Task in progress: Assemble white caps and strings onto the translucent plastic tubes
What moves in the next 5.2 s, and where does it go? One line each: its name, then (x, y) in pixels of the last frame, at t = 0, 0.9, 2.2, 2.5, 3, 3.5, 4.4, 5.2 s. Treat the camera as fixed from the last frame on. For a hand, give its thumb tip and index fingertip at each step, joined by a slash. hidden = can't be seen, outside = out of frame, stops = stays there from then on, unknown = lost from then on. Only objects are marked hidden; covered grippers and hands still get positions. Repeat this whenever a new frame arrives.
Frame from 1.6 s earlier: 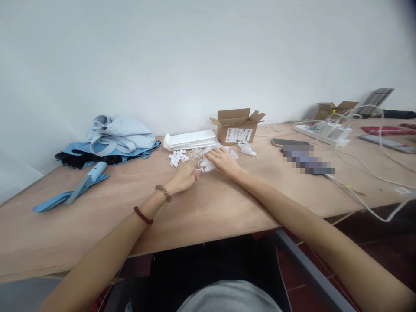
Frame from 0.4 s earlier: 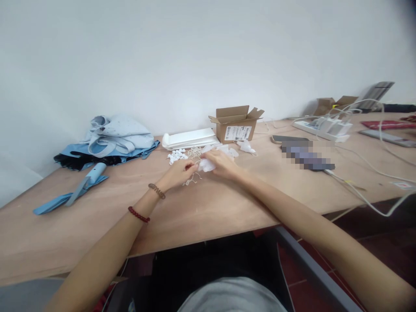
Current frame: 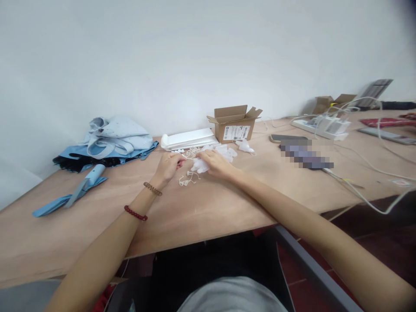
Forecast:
bunch of translucent plastic tubes: (209, 159) (213, 151) (226, 150) (223, 152) stops
bundle of white-capped tubes: (244, 146) (244, 146) hidden (244, 143) (240, 146) (244, 133) (207, 166) (210, 165)
small tangle of beige strings: (188, 179) (193, 175) (202, 152) hidden hidden hidden hidden hidden
left hand: (184, 157)/(180, 166) (203, 177)/(196, 174) (232, 164)/(217, 140) (231, 163)/(217, 141) (231, 164)/(218, 142) (222, 164)/(217, 149) (204, 169)/(205, 159) (210, 168)/(209, 164)
right hand: (205, 166)/(196, 159) (220, 153)/(215, 140) (223, 140)/(221, 137) (243, 136)/(244, 136) (237, 144)/(236, 144) (242, 137)/(243, 131) (204, 158)/(202, 161) (205, 156)/(203, 161)

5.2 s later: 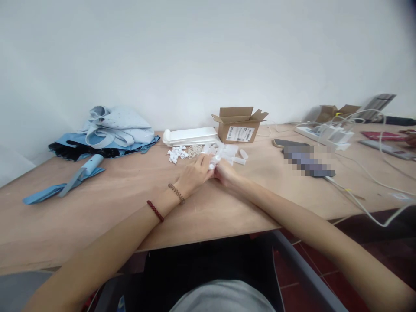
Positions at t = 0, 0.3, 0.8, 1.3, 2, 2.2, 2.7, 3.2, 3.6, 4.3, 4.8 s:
bundle of white-capped tubes: (213, 164) (202, 155) (203, 159) (202, 163) (207, 163) (206, 163) (203, 166) (205, 164) (203, 167) (201, 165) (201, 164)
left hand: (212, 168)/(212, 163) (198, 158)/(196, 167) (202, 163)/(194, 173) (204, 156)/(200, 170) (200, 157)/(195, 169) (200, 158)/(198, 168) (197, 153)/(194, 163) (201, 155)/(198, 164) (197, 151)/(194, 161) (199, 152)/(192, 162) (196, 157)/(191, 159)
right hand: (208, 155)/(206, 160) (205, 156)/(205, 161) (201, 161)/(199, 163) (199, 164)/(202, 165) (205, 171)/(206, 167) (205, 171)/(206, 167) (204, 174)/(204, 169) (205, 173)/(206, 167) (206, 174)/(205, 166) (206, 172)/(203, 164) (207, 170)/(204, 162)

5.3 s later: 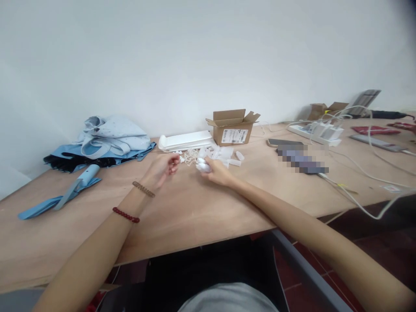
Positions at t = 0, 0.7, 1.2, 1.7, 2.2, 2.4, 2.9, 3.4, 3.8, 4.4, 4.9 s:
left hand: (181, 153)/(179, 159) (197, 170)/(197, 169) (197, 171)/(192, 178) (198, 171)/(196, 173) (197, 170)/(193, 174) (198, 170)/(196, 172) (199, 172)/(197, 169) (194, 169)/(192, 173) (186, 166)/(186, 163) (202, 169)/(197, 174) (199, 167)/(195, 173)
right hand: (203, 175)/(203, 168) (197, 178)/(200, 170) (198, 179)/(199, 173) (199, 178)/(200, 172) (198, 177)/(201, 171) (198, 177)/(200, 171) (198, 178)/(201, 172) (196, 179)/(200, 173) (201, 173)/(205, 167) (204, 169)/(204, 166) (206, 164)/(203, 163)

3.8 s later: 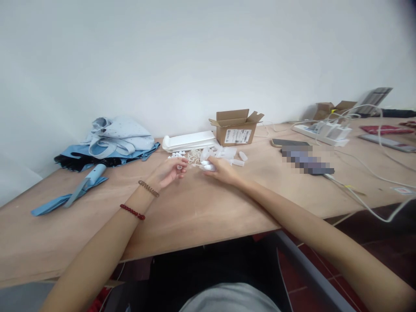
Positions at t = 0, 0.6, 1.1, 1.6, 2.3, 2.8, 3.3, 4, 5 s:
beige string tie: (194, 165) hidden hidden hidden hidden (199, 167) hidden hidden (197, 174)
left hand: (189, 166)/(189, 163) (205, 169)/(200, 175) (201, 167)/(198, 173) (204, 167)/(201, 173) (199, 165)/(195, 173) (198, 162)/(197, 167) (200, 168)/(197, 176) (201, 167)/(198, 176) (197, 163)/(194, 172)
right hand: (203, 173)/(208, 168) (207, 169)/(206, 166) (208, 164)/(206, 164) (209, 165)/(207, 164) (208, 167)/(207, 164) (208, 169)/(209, 163) (206, 174)/(204, 169) stops

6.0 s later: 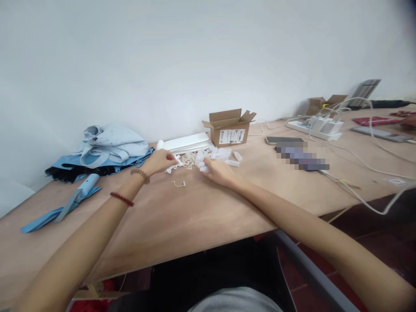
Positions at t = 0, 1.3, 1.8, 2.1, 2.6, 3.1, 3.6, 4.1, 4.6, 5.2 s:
bundle of white-capped tubes: (204, 167) (208, 155) (223, 149) (221, 148) hidden hidden hidden hidden hidden hidden
translucent plastic tube: hidden hidden hidden hidden hidden (213, 174) (209, 166) (204, 168) (202, 167) (200, 168)
short beige string: hidden hidden hidden hidden hidden hidden hidden (182, 156) (182, 146) (189, 155)
beige string tie: (179, 184) (185, 193) hidden hidden hidden hidden hidden hidden hidden hidden
left hand: (178, 164)/(175, 165) (189, 172)/(180, 185) (189, 147)/(189, 153) (188, 149)/(189, 152) (190, 169)/(193, 170) (184, 170)/(186, 169) (185, 165)/(185, 165) (185, 154)/(183, 155) (185, 143)/(183, 145) (190, 153)/(187, 154)
right hand: (203, 171)/(205, 166) (210, 163)/(207, 161) (219, 151)/(223, 150) (218, 149)/(221, 144) (223, 147)/(228, 139) (214, 179)/(218, 175) (209, 169)/(210, 166) (203, 172)/(206, 169) (202, 173)/(205, 170) (200, 173)/(203, 171)

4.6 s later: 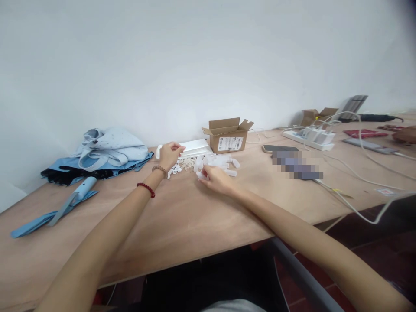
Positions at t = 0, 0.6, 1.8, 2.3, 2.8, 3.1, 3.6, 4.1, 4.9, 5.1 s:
translucent plastic tube: (201, 173) (200, 175) (197, 178) (199, 176) (197, 177) (197, 177) (183, 194) (167, 197) (168, 194) (168, 194)
short beige string: (183, 152) (189, 161) (192, 175) (193, 174) (194, 167) (196, 166) (184, 179) (171, 186) (173, 183) (173, 183)
left hand: (186, 149)/(183, 151) (190, 159)/(187, 160) (191, 182)/(197, 175) (191, 181)/(196, 175) (199, 188)/(198, 172) (199, 188)/(198, 174) (184, 201)/(184, 187) (168, 203)/(172, 191) (174, 188)/(175, 179) (180, 167)/(182, 166)
right hand: (201, 179)/(204, 176) (199, 180)/(202, 177) (195, 184)/(195, 176) (196, 178)/(196, 172) (193, 180)/(197, 176) (193, 180)/(197, 176) (186, 195)/(185, 191) (178, 214)/(168, 196) (188, 185)/(184, 181) (201, 172)/(199, 170)

